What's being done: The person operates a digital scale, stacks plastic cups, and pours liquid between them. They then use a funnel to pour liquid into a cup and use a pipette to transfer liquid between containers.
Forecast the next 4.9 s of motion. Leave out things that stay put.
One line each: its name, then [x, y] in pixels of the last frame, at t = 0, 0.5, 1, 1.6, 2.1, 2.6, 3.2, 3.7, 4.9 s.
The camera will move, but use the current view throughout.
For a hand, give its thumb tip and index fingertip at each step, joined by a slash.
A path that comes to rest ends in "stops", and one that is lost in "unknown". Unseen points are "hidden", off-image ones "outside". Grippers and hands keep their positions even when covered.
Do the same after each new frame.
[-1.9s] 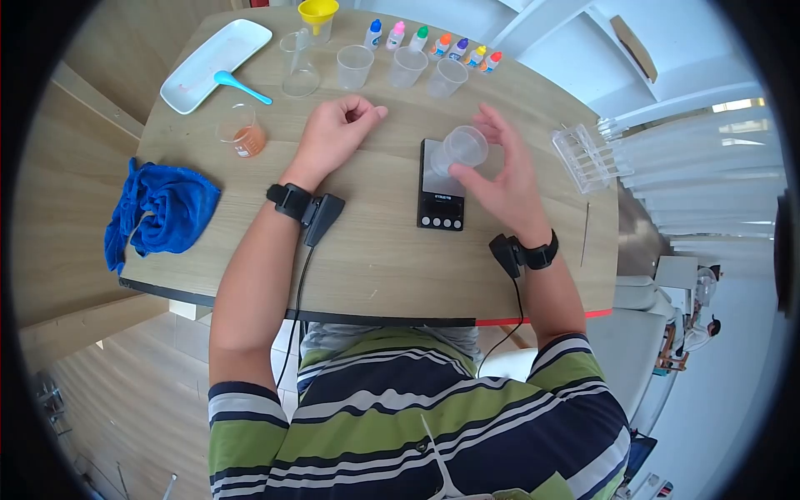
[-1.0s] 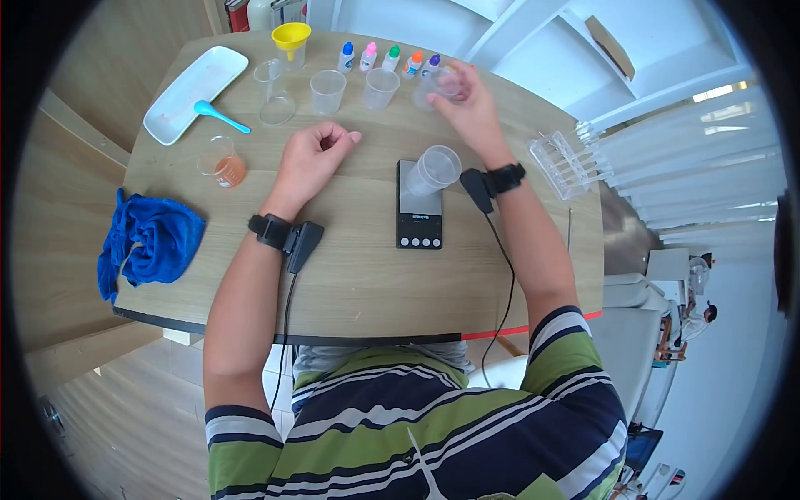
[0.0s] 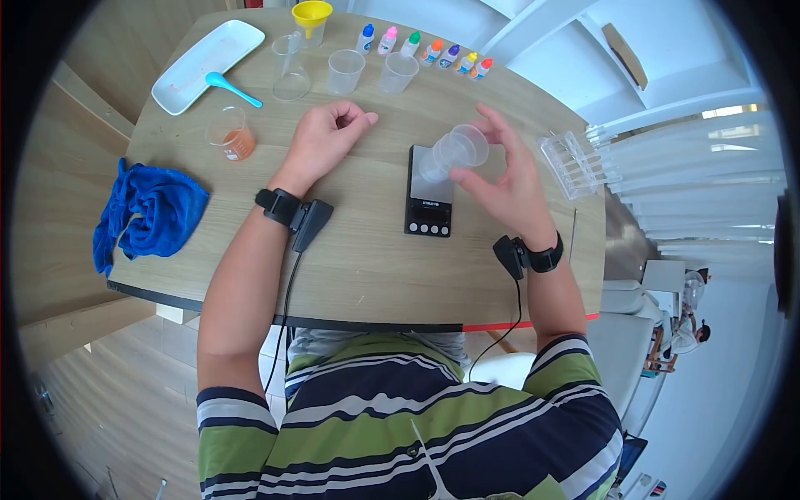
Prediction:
clear plastic cup: [398, 72] [398, 72] [454, 60] [477, 141] [471, 143] stops
left hand: [373, 118]/[360, 131] [371, 116]/[360, 129] [372, 117]/[360, 131] [371, 118]/[359, 132] [373, 120]/[361, 132] [365, 113]/[363, 127] [394, 160]/[380, 168] [411, 230]/[390, 232] [413, 223]/[392, 232]
right hand: [453, 169]/[476, 105] [414, 87]/[410, 44] [450, 75]/[457, 29] [467, 164]/[469, 107] [458, 173]/[481, 106] [529, 218]/[521, 232] [477, 247]/[479, 246] [448, 228]/[453, 218] [448, 228]/[452, 219]

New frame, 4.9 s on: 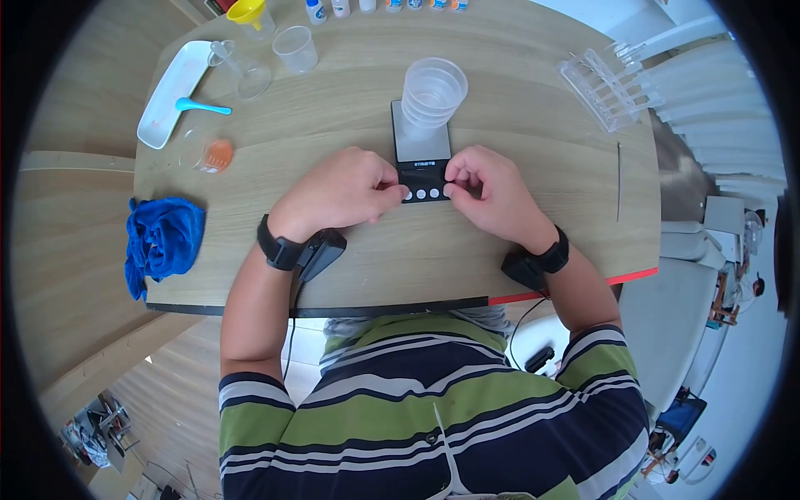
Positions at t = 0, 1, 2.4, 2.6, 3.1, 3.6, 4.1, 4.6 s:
left hand: [403, 191]/[384, 205] [408, 191]/[382, 205] [405, 192]/[383, 207] [406, 193]/[383, 208] [420, 194]/[380, 205] [419, 191]/[382, 203] [428, 191]/[378, 198] [420, 180]/[372, 197]
right hand: [452, 189]/[453, 177] [450, 190]/[454, 179] [439, 191]/[454, 182] [439, 191]/[455, 181] [450, 191]/[456, 181] [450, 190]/[453, 178] [450, 191]/[453, 179] [447, 151]/[477, 74]

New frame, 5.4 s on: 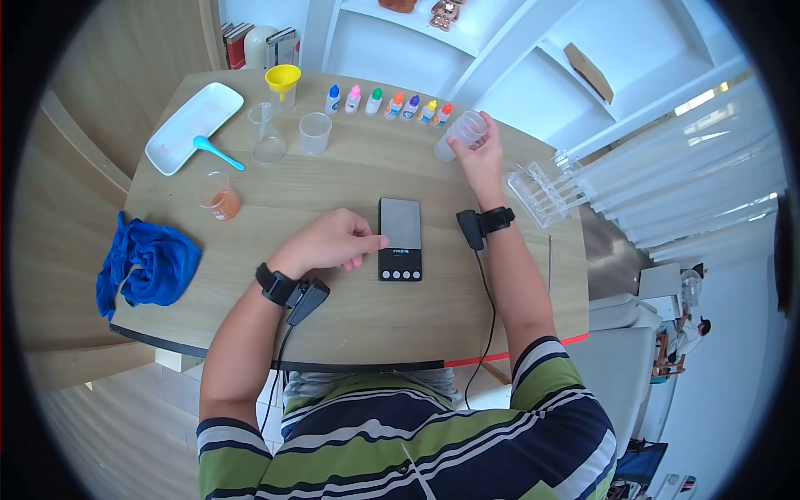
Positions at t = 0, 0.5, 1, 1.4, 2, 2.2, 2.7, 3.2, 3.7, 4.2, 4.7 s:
clear plastic cup: [450, 146] [448, 148] [418, 154] [401, 154] [412, 115] [418, 134] [421, 136] [412, 114] [426, 147] [421, 126] [408, 128]
clear plastic cup: [456, 140] [455, 141] [427, 146] [470, 129] [407, 162] [404, 165] [411, 163] [447, 139] [444, 135] [422, 113] [415, 119]
clear plastic cup: [462, 134] [465, 134] [437, 137] [485, 122] [417, 153] [412, 155] [418, 154] [420, 141] [419, 164] [431, 154] [478, 125]
clear plastic cup: [470, 127] [474, 127] [446, 129] [498, 115] [423, 144] [418, 146] [424, 145] [421, 128] [427, 155] [429, 138] [408, 138]
left hand: [387, 242]/[366, 257] [389, 218]/[382, 213] [432, 174]/[418, 145] [407, 173]/[399, 144] [434, 135]/[421, 98] [432, 155]/[422, 115] [431, 159]/[419, 117] [429, 137]/[415, 96] [432, 171]/[425, 123] [439, 144]/[420, 98] [421, 148]/[410, 109]
right hand: [447, 138]/[479, 112] [454, 135]/[484, 113] [431, 151]/[450, 112] [474, 125]/[506, 100] [409, 167]/[427, 124] [402, 170]/[426, 120] [410, 163]/[437, 114] [442, 143]/[470, 109] [445, 142]/[472, 101] [413, 167]/[443, 109] [453, 130]/[471, 110]

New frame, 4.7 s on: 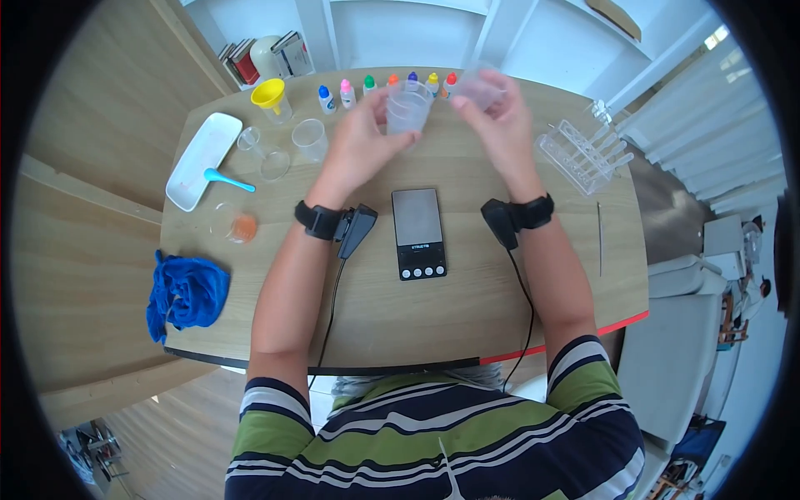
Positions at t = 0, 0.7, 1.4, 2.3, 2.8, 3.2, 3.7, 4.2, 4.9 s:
black digital scale: [419, 234] [419, 234] [419, 234] [425, 239] [420, 257] [417, 271] stops
clear plastic cup: [405, 111] [425, 129] [424, 145] [446, 130] [430, 143] [413, 152] [407, 151] [388, 109] [384, 99]
clear plastic cup: [408, 100] [431, 120] [428, 134] [450, 119] [434, 132] [419, 139] [418, 128] [406, 159] [411, 149]
clear plastic cup: [478, 91] [438, 111] [431, 123] [455, 107] [437, 119] [423, 125] [430, 114] [405, 146] [404, 130]
clear plastic cup: [401, 124] [418, 138] [402, 93] [459, 95] [439, 106] [428, 112] [443, 102] [403, 134] [395, 115]
left hand: [417, 132]/[398, 91] [432, 151]/[419, 106] [420, 109]/[380, 56] [447, 279]/[458, 206] [449, 279]/[446, 224] [412, 188]/[395, 142] [415, 169]/[402, 138] [408, 121]/[382, 82] [411, 122]/[384, 79]
right hand: [447, 104]/[467, 76] [419, 143]/[444, 74] [420, 150]/[434, 91] [441, 125]/[470, 74] [425, 141]/[443, 87] [410, 150]/[419, 100] [418, 134]/[428, 99] [398, 169]/[401, 129] [401, 166]/[411, 133]

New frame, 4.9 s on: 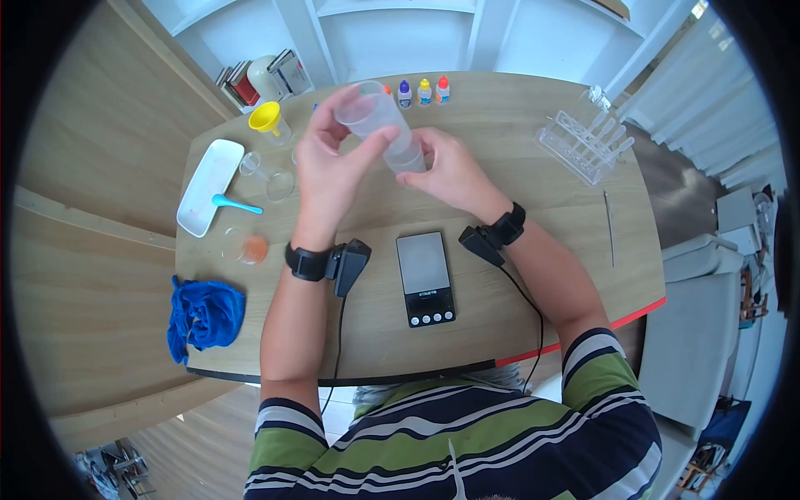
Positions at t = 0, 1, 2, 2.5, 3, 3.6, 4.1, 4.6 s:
clear plastic cup: [371, 114] [409, 142] [418, 139] [414, 140] [415, 130] [411, 127] [411, 134] [407, 136]
clear plastic cup: [408, 159] [410, 132] [419, 124] [415, 129] [425, 119] [420, 115] [418, 125] [413, 125]
clear plastic cup: [395, 142] [405, 162] [415, 176] [413, 167] [397, 148] [399, 148] stops
clear plastic cup: [384, 129] [407, 153] [415, 155] [414, 153] [406, 140] [405, 139] [406, 144] [403, 146]
left hand: [400, 135]/[370, 93] [425, 167]/[403, 127] [429, 166]/[408, 132] [421, 157]/[402, 120] [420, 155]/[399, 110] [425, 154]/[402, 112] [433, 152]/[403, 115] [429, 155]/[405, 123]
right hand: [400, 177]/[406, 142] [403, 156]/[409, 116] [412, 138]/[414, 104] [408, 145]/[414, 111] [417, 138]/[421, 96] [412, 132]/[416, 96] [414, 131]/[410, 113] [422, 128]/[419, 112]

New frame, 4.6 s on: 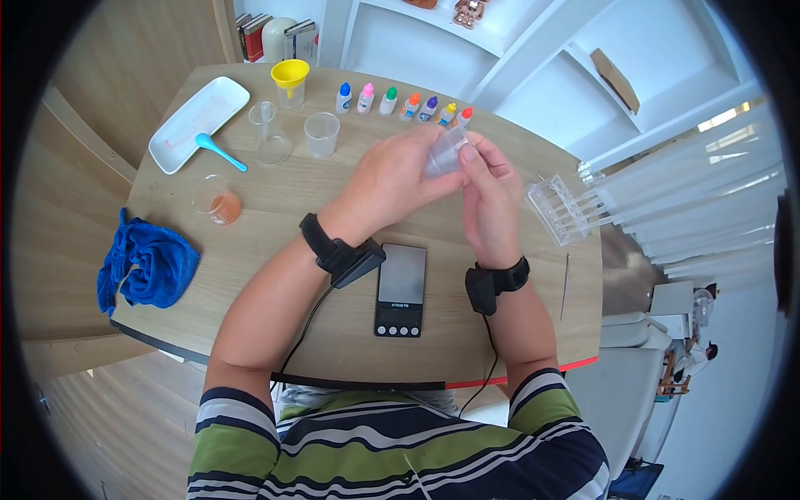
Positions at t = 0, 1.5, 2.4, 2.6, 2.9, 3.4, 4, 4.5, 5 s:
clear plastic cup: [444, 151] [469, 146] [440, 148] [436, 148] [445, 145] hidden hidden hidden hidden
clear plastic cup: [454, 144] [483, 136] [448, 136] [443, 135] [456, 132] [491, 157] [503, 159] [493, 148] [484, 145]
clear plastic cup: [429, 165] [458, 164] [405, 146] [413, 147] [411, 143] [415, 144] [421, 145] hidden hidden
clear plastic cup: [436, 159] [456, 154] [433, 159] [430, 160] [434, 158] hidden hidden hidden hidden
left hand: [461, 177]/[444, 138] [425, 185]/[415, 141] [408, 165]/[389, 117] [417, 164]/[416, 111] [414, 159]/[421, 108] [486, 170]/[493, 113] [507, 172]/[521, 125] [501, 162]/[507, 120] [482, 166]/[489, 130]
right hand: [463, 150]/[461, 134] [469, 141]/[497, 115] [431, 143]/[459, 115] [426, 147]/[456, 115] [439, 142]/[471, 112] [478, 170]/[507, 136] [491, 176]/[522, 141] [484, 175]/[511, 143] [476, 182]/[500, 157]

